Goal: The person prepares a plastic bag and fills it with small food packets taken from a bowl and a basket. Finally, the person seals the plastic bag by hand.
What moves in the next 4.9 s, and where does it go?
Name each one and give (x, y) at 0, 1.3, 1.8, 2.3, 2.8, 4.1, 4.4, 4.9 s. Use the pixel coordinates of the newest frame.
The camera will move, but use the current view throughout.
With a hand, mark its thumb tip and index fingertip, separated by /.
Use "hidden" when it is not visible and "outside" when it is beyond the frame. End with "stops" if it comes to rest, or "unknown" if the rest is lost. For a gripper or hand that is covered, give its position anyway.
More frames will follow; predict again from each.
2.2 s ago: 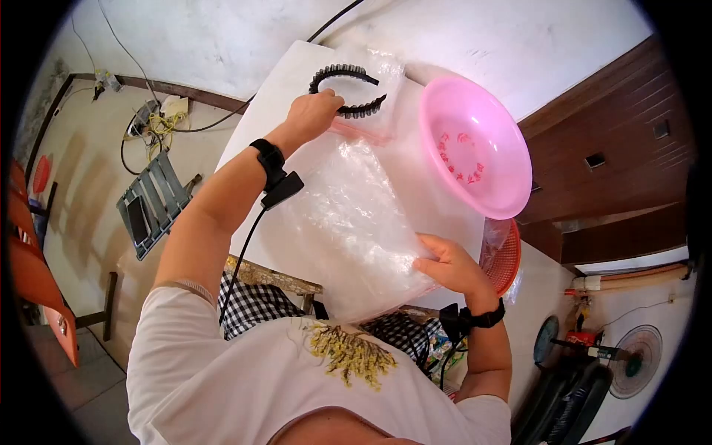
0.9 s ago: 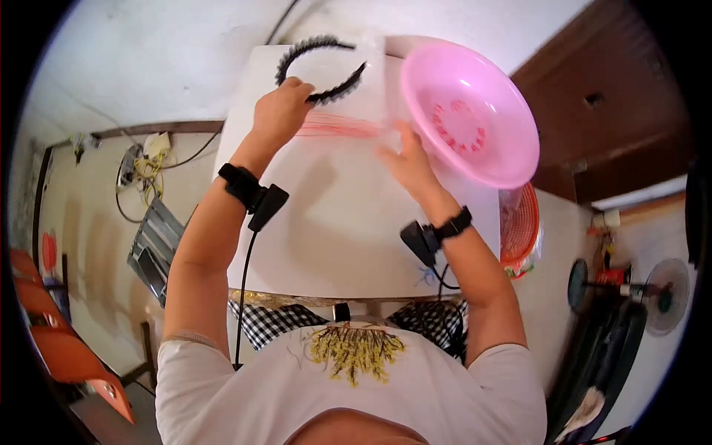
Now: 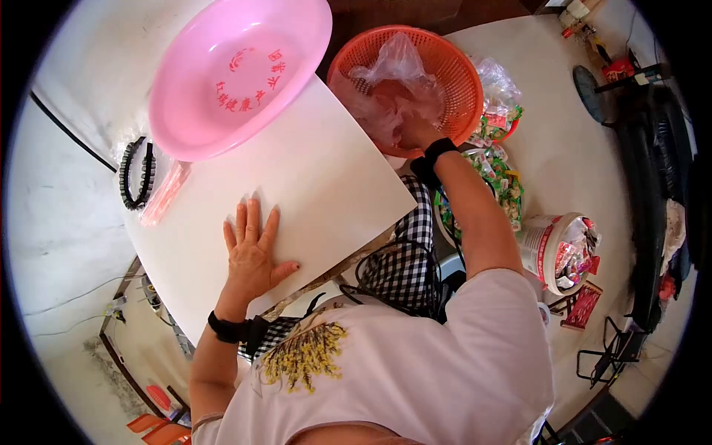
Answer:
clear zip bag: (380, 113) (285, 216) (212, 252) (242, 260) (244, 273) (244, 254) stops
left hand: (294, 266)/(273, 210) (217, 255)/(234, 217) (173, 279)/(176, 274) (170, 323)/(160, 313) (242, 284)/(228, 261) (235, 280)/(204, 250) (245, 292)/(215, 263) (273, 262)/(251, 223)
right hand: (401, 137)/(400, 128) (306, 236)/(289, 208) (243, 256)/(237, 236) (246, 222)/(244, 215) (276, 294)/(277, 284) (266, 276)/(244, 230) (256, 271)/(243, 218) (286, 248)/(278, 217)

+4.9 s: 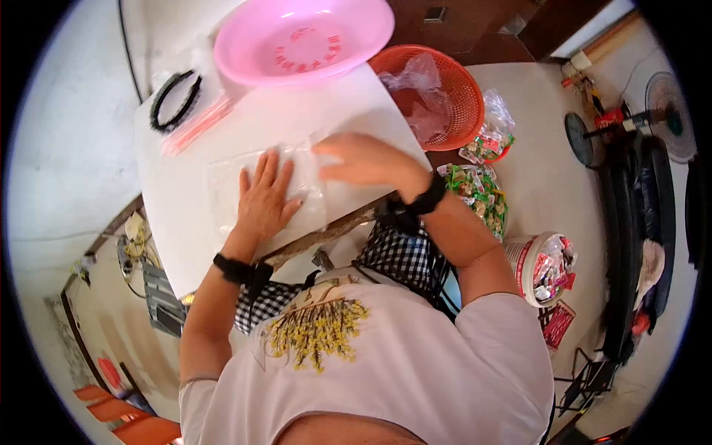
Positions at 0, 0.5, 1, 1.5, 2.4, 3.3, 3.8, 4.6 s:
clear zip bag: hidden (424, 110) (416, 77) (394, 96) (250, 155) (237, 206) (231, 180) (257, 202)
left hand: (297, 201)/(286, 160) (291, 208)/(286, 163) (293, 203)/(286, 161) (298, 193)/(258, 133) (233, 244)/(197, 224) (199, 192)/(200, 193) (164, 180)/(169, 192) (196, 197)/(183, 186)
right hand: (325, 176)/(320, 153) (399, 104)/(398, 101) (435, 72)/(423, 70) (435, 71)/(394, 68) (247, 195)/(241, 171) (261, 180)/(251, 176) (265, 190)/(276, 148) (305, 174)/(306, 132)

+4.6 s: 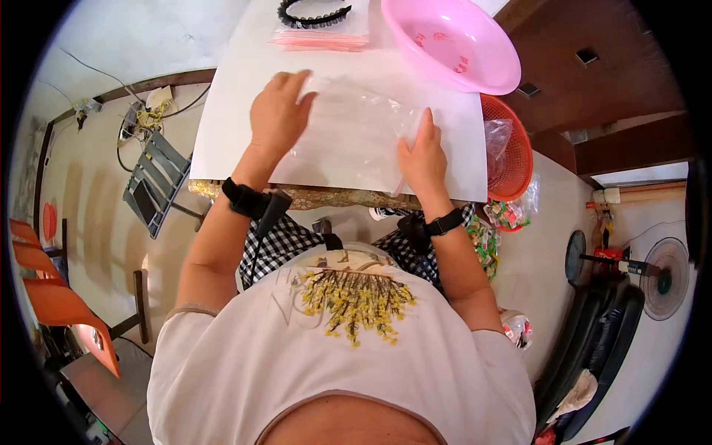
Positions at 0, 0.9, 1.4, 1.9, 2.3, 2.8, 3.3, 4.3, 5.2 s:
clear zip bag: (497, 137) (497, 137) (497, 137) (494, 127) (541, 136) (470, 97) (368, 112) (353, 127) (352, 131)
left hand: (312, 91)/(307, 73) (379, 152)/(386, 113) (381, 157)/(386, 119) (375, 159)/(386, 120) (379, 155)/(389, 119) (390, 135)/(369, 64) (289, 63)/(299, 67) (293, 122)/(295, 109) (349, 137)/(355, 117)
right hand: (406, 142)/(429, 112) (372, 160)/(384, 125) (519, 148)/(520, 145) (499, 146)/(501, 143) (560, 158)/(567, 153) (495, 120)/(493, 117) (441, 125)/(428, 126) (408, 147)/(406, 144) (357, 172)/(376, 119)

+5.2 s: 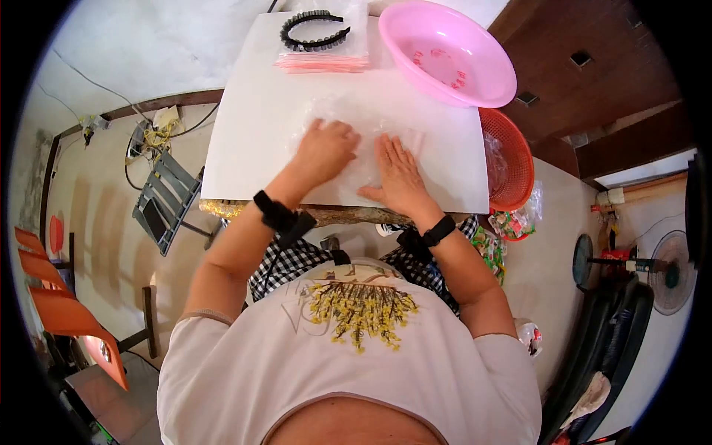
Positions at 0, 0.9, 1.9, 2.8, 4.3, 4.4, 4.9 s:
clear zip bag: hidden (527, 161) (500, 146) (413, 117) (367, 146) (370, 145) (361, 145)
left hand: (353, 157)/(358, 137) (369, 164)/(379, 133) (370, 166)/(379, 133) (382, 147)/(381, 145) (290, 104)/(286, 94) (316, 114)/(310, 102) (309, 94)/(307, 97)
right hand: (362, 190)/(378, 138) (406, 183)/(410, 161) (497, 166)/(500, 160) (432, 150)/(434, 149) (432, 145)/(421, 145) (430, 145)/(419, 146) (407, 157)/(415, 148)

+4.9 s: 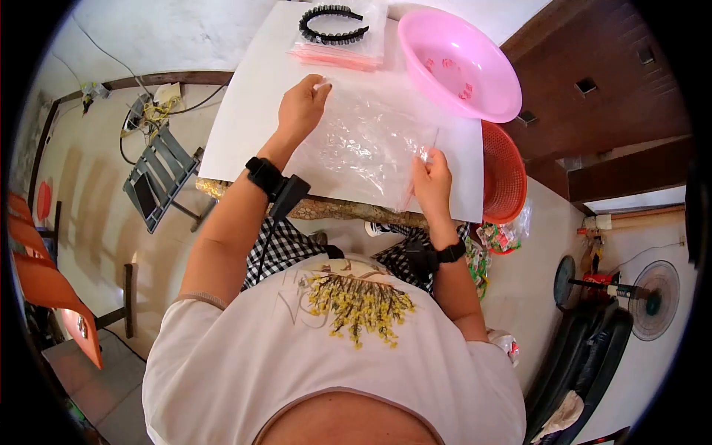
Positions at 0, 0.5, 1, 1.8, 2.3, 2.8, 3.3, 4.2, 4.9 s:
clear zip bag: (480, 186) (480, 186) (480, 186) (480, 186) (482, 184) (527, 174) (443, 171) (381, 126) (361, 146)
left hand: (324, 85)/(320, 88) (365, 163)/(378, 128) (351, 152)/(353, 112) (377, 170)/(389, 136) (374, 171)/(388, 136) (378, 169)/(390, 134) (431, 131)/(435, 87) (332, 73)/(342, 84) (355, 137)/(362, 118)
right hand: (412, 159)/(419, 152) (369, 174)/(387, 136) (369, 177)/(386, 138) (515, 167)/(511, 164) (468, 182)/(477, 179) (532, 185)/(537, 180) (456, 173)/(448, 133) (427, 137)/(425, 137) (383, 158)/(402, 126)

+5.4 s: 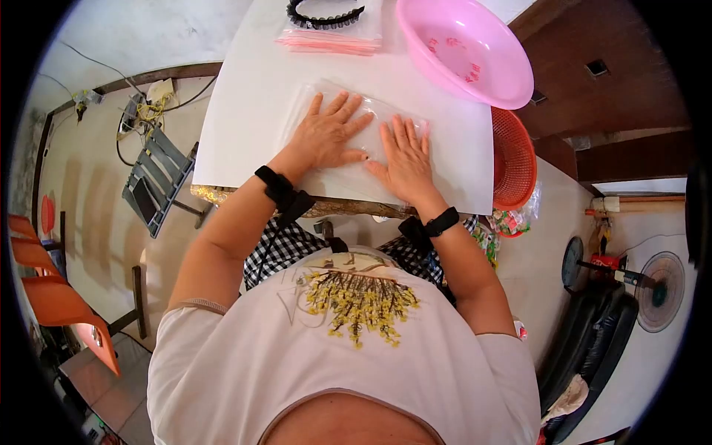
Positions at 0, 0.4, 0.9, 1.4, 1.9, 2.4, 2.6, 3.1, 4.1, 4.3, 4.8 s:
black toothed headband: (325, 12) (325, 12) (325, 12) (322, 8) (326, 2) (204, 27) (192, 50) (229, 21) outside stops
clear zip bag: (356, 140) (356, 140) (355, 144) (353, 153) (359, 104) outside (335, 6) (332, 13) stops
left hand: (363, 153)/(367, 112) (365, 154)/(369, 114) (362, 156)/(368, 115) (313, 35)/(318, 19) (306, 13)/(312, 11) (200, 61)/(197, 51) (188, 86)/(185, 77) (218, 56)/(218, 46) (393, 113)/(416, 101) (432, 185)/(459, 170) (450, 213)/(481, 191)
right hand: (368, 164)/(387, 124) (373, 157)/(388, 121) (398, 134)/(406, 116) (402, 155)/(417, 144) (431, 120)/(436, 121) outside (366, 0)/(365, 1) (362, 38)/(388, 20) (508, 243)/(507, 240) (524, 266)/(520, 265) (491, 255)/(485, 260)

